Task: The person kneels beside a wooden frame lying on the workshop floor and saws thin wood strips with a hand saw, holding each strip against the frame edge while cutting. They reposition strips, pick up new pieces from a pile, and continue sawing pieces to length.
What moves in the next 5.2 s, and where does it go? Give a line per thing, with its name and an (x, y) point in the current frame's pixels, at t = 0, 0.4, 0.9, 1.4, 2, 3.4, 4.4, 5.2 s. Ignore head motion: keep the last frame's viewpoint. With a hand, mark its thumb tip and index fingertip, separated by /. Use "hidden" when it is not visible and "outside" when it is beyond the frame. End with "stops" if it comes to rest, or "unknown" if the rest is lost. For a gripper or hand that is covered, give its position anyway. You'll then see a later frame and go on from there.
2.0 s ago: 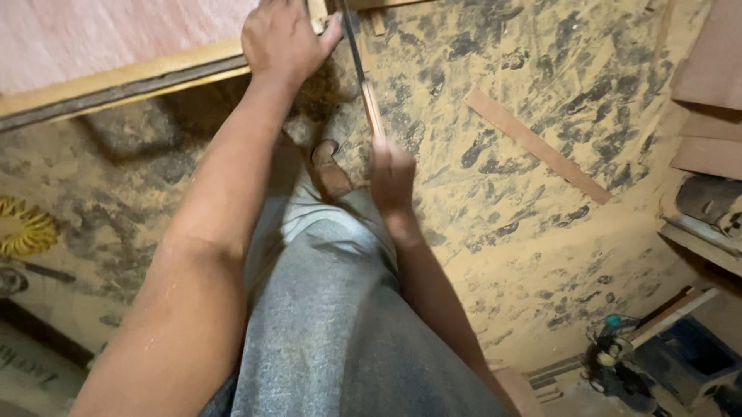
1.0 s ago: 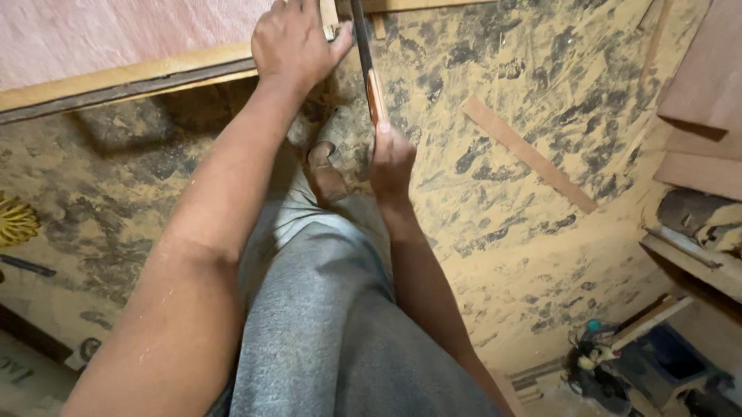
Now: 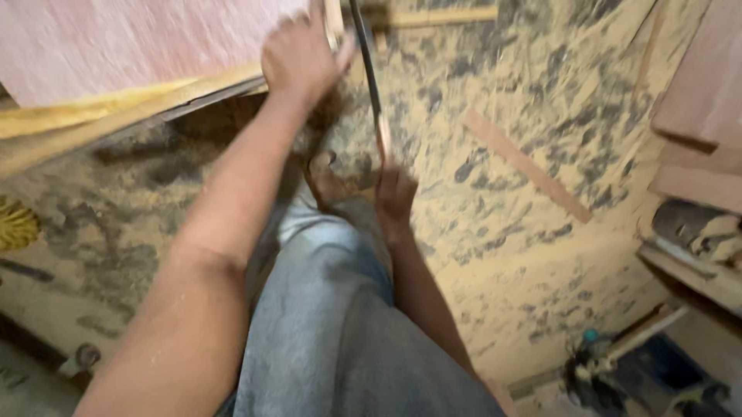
hand saw with orange and black handle: (371, 79) (385, 140) (404, 174) (439, 147) (444, 28) outside outside outside
thin dark gray wood strip: (168, 114) (159, 109) (154, 111) (134, 103) (80, 33) outside outside outside
left hand: (354, 35)/outside (356, 38)/(316, 10) (352, 38)/(311, 30) (224, 85)/(206, 27) (118, 47)/(135, 5) outside outside outside
right hand: (395, 174)/(387, 187) (414, 229)/(403, 247) (420, 252)/(409, 269) (443, 204)/(421, 220) (446, 131)/(419, 148) (413, 68)/(388, 103) (407, 96)/(380, 128) (412, 107)/(380, 139)

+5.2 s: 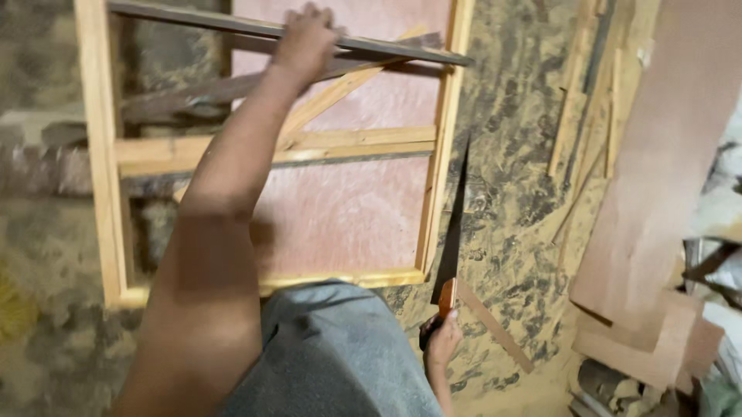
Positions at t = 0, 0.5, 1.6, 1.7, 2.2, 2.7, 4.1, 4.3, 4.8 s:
hand saw with orange and black handle: (453, 243) (444, 258) (447, 246) (444, 246) (437, 237) (450, 243) (506, 348) (521, 324) (529, 260)
thin dark gray wood strip: (290, 35) (277, 10) (317, 98) (303, 109) (306, 107) (333, 206) (427, 270) (393, 283) (377, 298)
left hand: (336, 45)/(345, 35) (321, 17)/(326, 10) (356, 106)/(370, 95) (343, 117)/(360, 108) (326, 124)/(332, 100) (350, 204)/(349, 184) (441, 277)/(431, 264) (417, 283)/(404, 269) (391, 304)/(378, 313)
right hand: (458, 312)/(434, 325) (448, 325)/(425, 339) (450, 314)/(428, 329) (448, 313)/(426, 327) (437, 304)/(415, 316) (447, 305)/(424, 309) (521, 348)/(502, 353) (541, 328)/(520, 336) (549, 280)/(533, 291)

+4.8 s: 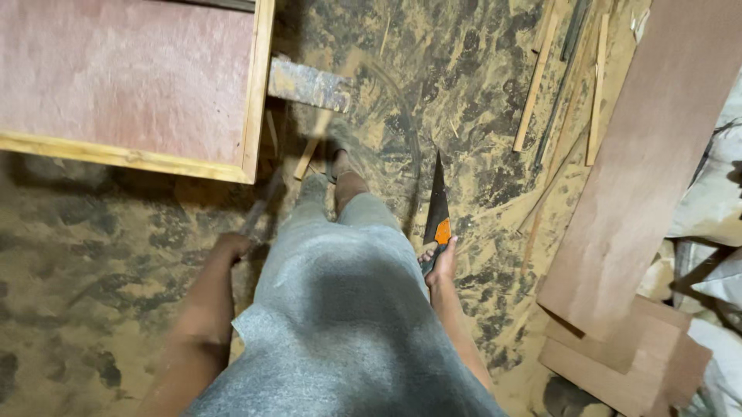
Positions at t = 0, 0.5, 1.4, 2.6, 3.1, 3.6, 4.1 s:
hand saw with orange and black handle: (438, 208) (459, 218) (393, 166) (454, 127) (415, 134) (409, 136) (400, 131)
thin dark gray wood strip: (246, 229) (320, 178) hidden hidden hidden hidden hidden
pale wood strip: hidden hidden (307, 131) (35, 92) (85, 105) (61, 93) (45, 91)
left hand: (261, 238)/(248, 249) (320, 187)/(311, 179) (312, 128)/(293, 119) (117, 106)/(158, 103) (143, 87)/(170, 103) (166, 92)/(151, 117) (177, 101)/(149, 119)
right hand: (459, 234)/(439, 246) (469, 237)/(449, 251) (393, 212)/(393, 220) (446, 129)/(447, 142) (433, 152)/(436, 171) (424, 151)/(424, 169) (415, 151)/(416, 169)

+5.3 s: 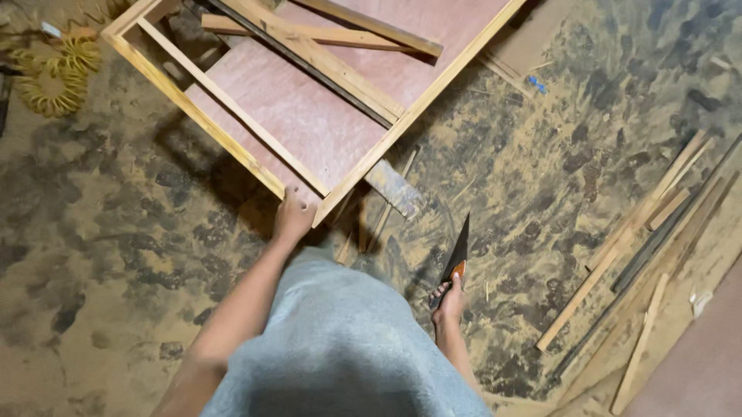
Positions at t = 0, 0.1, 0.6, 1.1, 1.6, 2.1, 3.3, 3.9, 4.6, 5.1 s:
hand saw with orange and black handle: (457, 255) (460, 252) (436, 271) (394, 306) (369, 303) (371, 299) (371, 416) outside outside outside
tan wood strip with a black edge: (296, 60) (296, 60) (296, 60) (296, 60) (268, 49) (270, 85) stops
wide tan wood strip with knots: (307, 50) (307, 50) (307, 50) (307, 50) (307, 50) outside (366, 117) stops
left hand: (315, 200)/(295, 182) (315, 205)/(297, 185) (304, 179)/(299, 164) (284, 129)/(304, 103) (284, 84)/(300, 81) (298, 78)/(311, 39) (354, 308)/(373, 299) (439, 347)/(452, 344) (583, 344)/(590, 337) (630, 373)/(626, 358)
right hand: (459, 268)/(448, 283) (461, 263)/(449, 277) (438, 275)/(428, 288) (403, 311)/(383, 318) (373, 312)/(355, 318) (374, 306)/(358, 310) (364, 414)/(350, 414) outside outside outside

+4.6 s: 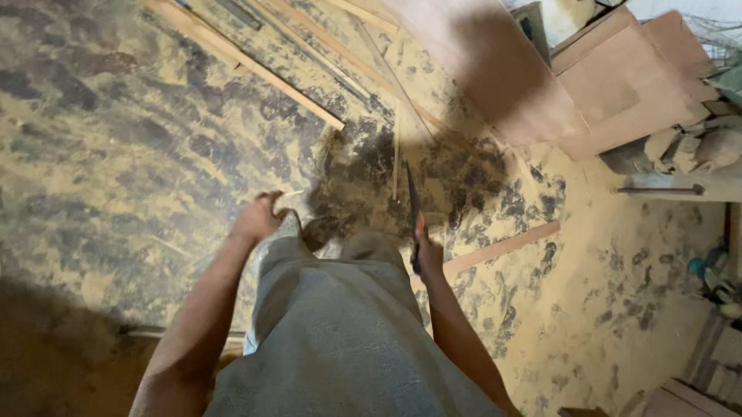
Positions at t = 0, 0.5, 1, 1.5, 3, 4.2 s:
hand saw with orange and black handle: (415, 211) (392, 48) (348, 14) (332, 30) (311, 23) (143, 355)
long wood strip with a gray face: hidden hidden hidden hidden outside (220, 373)
left hand: (293, 209)/(284, 187) (317, 134)/(303, 125) (351, 82)/(340, 82) (310, 55)/(301, 59) (225, 40)/(234, 56) (362, 351)/(358, 362)
right hand: (417, 225)/(415, 248) (387, 87)/(389, 102) (344, 62)/(349, 63) (327, 62)/(331, 63) (318, 64)/(323, 63) (226, 295)/(230, 279)

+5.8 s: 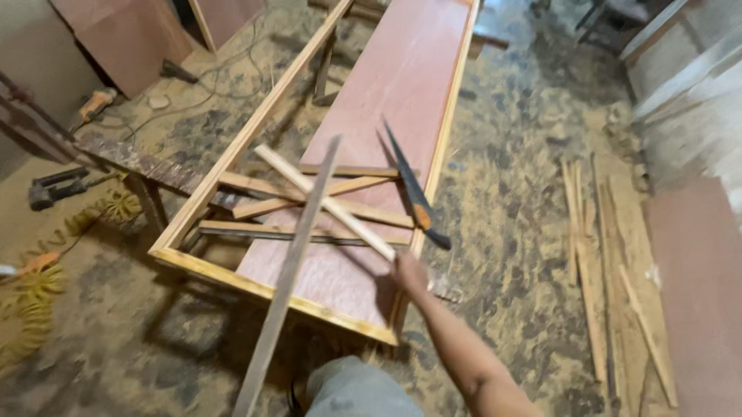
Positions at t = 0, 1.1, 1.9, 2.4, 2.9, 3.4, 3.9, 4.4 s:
hand saw with orange and black handle: (410, 185) (410, 185) (410, 185) (444, 237) (435, 338) (431, 361) stops
pale wood strip: (330, 206) (375, 207) stops
long wood strip with a gray face: (284, 290) (292, 256) (222, 291) (252, 296) (248, 296) (266, 296) (280, 287) (280, 289)
left hand: (258, 399)/(242, 394) (245, 265)/(251, 241) (274, 314)/(285, 302) (299, 323)/(308, 310) (365, 339)/(363, 325) (380, 347)/(378, 334) (401, 334)/(385, 315) (419, 337)/(388, 329)
right hand: (392, 259)/(396, 256) (403, 256)/(389, 252) (444, 275)/(452, 264) (437, 276)/(443, 278) outside outside outside outside

